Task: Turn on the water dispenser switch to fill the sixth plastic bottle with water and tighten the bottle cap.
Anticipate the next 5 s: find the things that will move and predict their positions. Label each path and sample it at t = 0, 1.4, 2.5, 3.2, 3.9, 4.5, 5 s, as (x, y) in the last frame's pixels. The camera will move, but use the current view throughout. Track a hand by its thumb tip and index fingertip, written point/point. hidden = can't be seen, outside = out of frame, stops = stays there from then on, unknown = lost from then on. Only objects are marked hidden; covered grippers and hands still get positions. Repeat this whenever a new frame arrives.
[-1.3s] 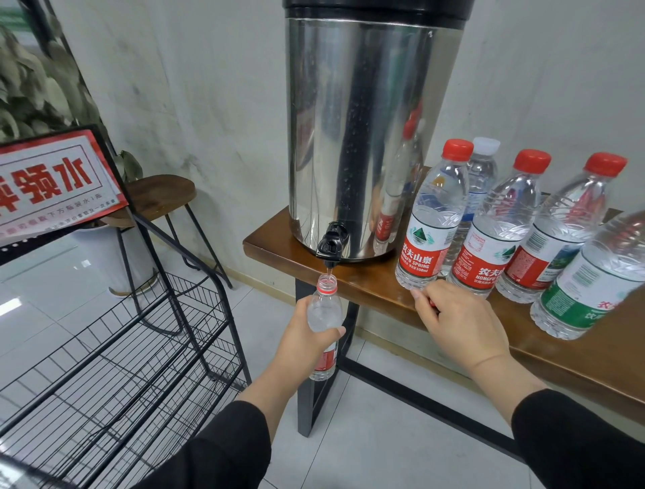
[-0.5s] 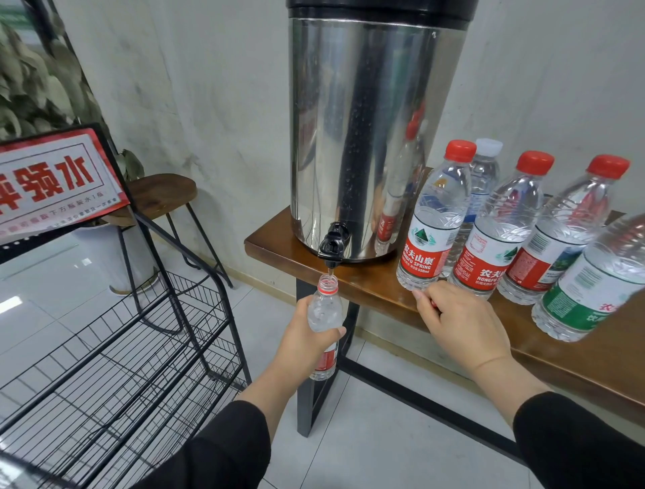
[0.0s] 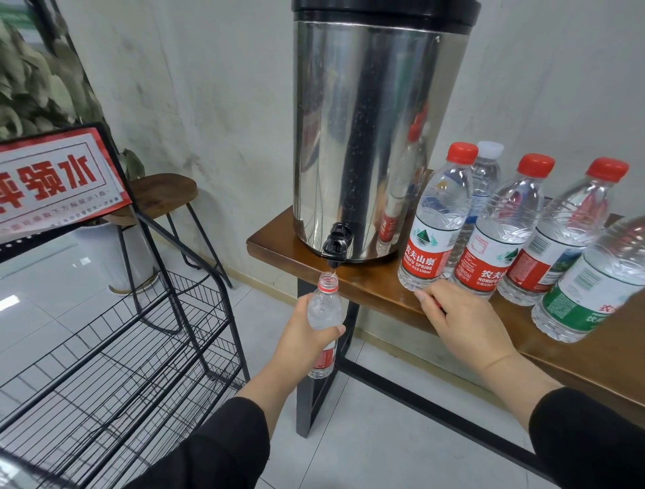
red-label plastic bottle: (324, 326) (327, 324) (327, 324) (328, 323) (358, 377) outside outside
red bottle cap: hidden hidden hidden hidden (379, 301) outside hidden
black dispenser tap lever: (335, 247) (335, 250) (333, 246) (343, 215) (337, 219) stops
left hand: (345, 325)/(322, 294) (349, 323)/(327, 295) (349, 323)/(327, 294) (349, 324)/(326, 294) (392, 390)/(369, 334) outside/(574, 419) outside
right hand: (420, 295)/(422, 306) (322, 263)/(312, 236) (322, 255)/(319, 248) (335, 209)/(337, 218) (362, 306)/(347, 287) outside/(583, 352) unknown

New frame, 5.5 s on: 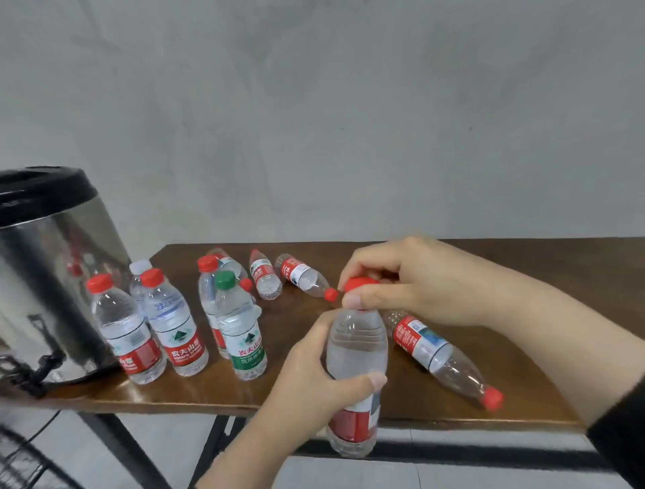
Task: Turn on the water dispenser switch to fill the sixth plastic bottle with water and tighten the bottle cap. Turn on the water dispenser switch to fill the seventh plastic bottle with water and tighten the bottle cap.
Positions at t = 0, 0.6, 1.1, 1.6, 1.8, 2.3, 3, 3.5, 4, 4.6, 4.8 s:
red-label plastic bottle: (356, 371) (322, 306) (318, 298) (298, 296) (296, 293) (298, 291) (279, 254) (230, 188) (186, 243) (185, 273) (185, 274)
red bottle cap: (360, 287) (306, 243) (304, 245) (291, 251) (291, 245) (292, 249) (272, 206) (222, 136) (178, 200) (173, 237) (175, 238)
green-capped water bottle: (239, 327) (239, 327) (239, 327) (239, 327) (239, 327) (245, 313) (244, 305) (163, 143) (155, 220) (159, 258) (160, 259)
left hand: (380, 374)/(369, 318) (341, 287)/(306, 258) (334, 287)/(310, 269) (310, 292)/(277, 266) (307, 286)/(273, 257) (239, 261)/(223, 257) (247, 263)/(231, 271) (151, 68)/(132, 84) (149, 185)/(139, 186) (160, 239)/(151, 238) (157, 239)/(153, 240)
right hand: (339, 301)/(349, 297) (274, 251)/(305, 246) (281, 252)/(299, 246) (270, 264)/(285, 256) (275, 246)/(283, 261) (291, 264)/(279, 251) (262, 220)/(273, 217) (206, 147)/(227, 148) (169, 213)/(177, 206) (165, 251)/(169, 240) (166, 248)/(162, 237)

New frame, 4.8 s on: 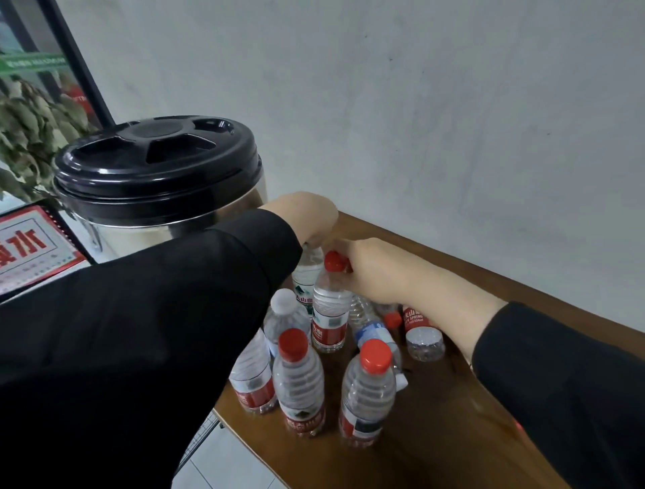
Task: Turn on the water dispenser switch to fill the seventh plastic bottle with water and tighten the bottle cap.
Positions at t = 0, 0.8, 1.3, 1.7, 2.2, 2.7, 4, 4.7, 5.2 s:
red-label plastic bottle: (331, 305) (336, 290) stops
red-capped water bottle: (367, 395) (360, 385) (352, 373) stops
empty red-capped bottle: (422, 333) (422, 333) (422, 333) (422, 333) (433, 298) (522, 351) (457, 438) (425, 436) (422, 463)
empty red-capped bottle: (510, 358) (510, 358) (510, 358) (510, 358) (509, 350) (632, 378) (565, 475) (529, 485) (518, 488)
left hand: (312, 240)/(307, 237) (374, 177)/(355, 173) (391, 213)/(371, 204) (488, 191)/(482, 189) (448, 329)/(417, 296) (508, 410)/(493, 337) (513, 488)/(472, 415) (462, 462)/(425, 397) (421, 387)/(396, 359)
right hand: (321, 277)/(320, 249) (343, 346)/(356, 324) (338, 339)/(353, 320) (476, 291)/(482, 273) (503, 364)/(513, 341) (644, 385)/(625, 361) outside outside/(578, 483) (446, 347)/(438, 322)

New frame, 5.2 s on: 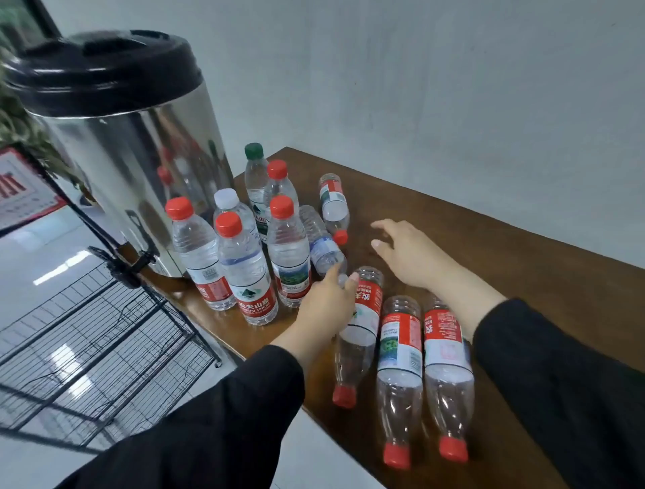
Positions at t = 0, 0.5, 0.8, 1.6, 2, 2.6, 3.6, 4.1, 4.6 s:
empty red-capped bottle: (334, 206) (336, 199) (335, 196) (526, 331) (497, 368) outside hidden hidden hidden
blue-label plastic bottle: (322, 245) (321, 231) (323, 222) (404, 253) (394, 297) (191, 362) (51, 386) (111, 346) (130, 336)
white bottle cap: (343, 279) hidden hidden (374, 292) (351, 331) (149, 319) (42, 331) (55, 269) hidden
left hand: (354, 274)/(338, 259) (353, 254)/(348, 257) (345, 244)/(342, 247) (386, 288)/(382, 284) (363, 333)/(358, 326) (150, 342)/(160, 319) (34, 332)/(54, 317) (56, 258)/(38, 275) (90, 231)/(114, 233)
right hand: (373, 239)/(372, 223) (344, 232)/(339, 230) (347, 218)/(339, 219) (536, 395)/(537, 392) (512, 425)/(514, 434) (193, 422)/(203, 271) (14, 404)/(54, 338) (94, 358)/(119, 327) (124, 335)/(157, 307)

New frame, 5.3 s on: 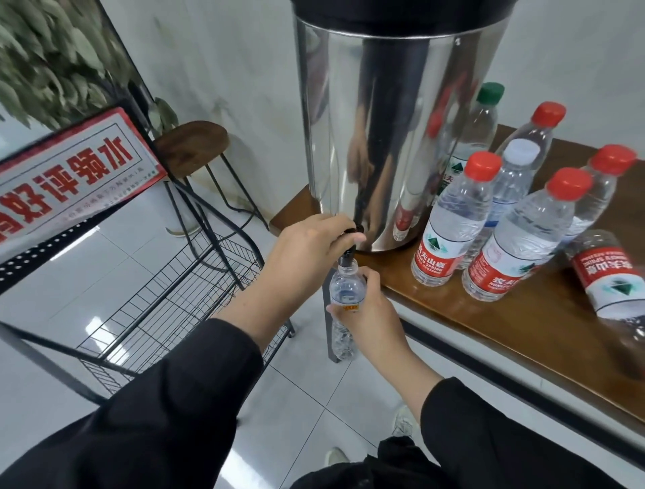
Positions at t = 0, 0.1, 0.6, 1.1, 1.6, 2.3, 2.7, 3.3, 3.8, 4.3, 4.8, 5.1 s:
black dispenser tap lever: (351, 232) (350, 234) (343, 249) (341, 257) stops
left hand: (361, 231)/(352, 234) (359, 231)/(351, 233) (348, 265)/(346, 245) (332, 265)/(336, 258) (318, 250)/(321, 269) (328, 250)/(336, 281) (327, 251)/(337, 281) (326, 250)/(333, 280) stops

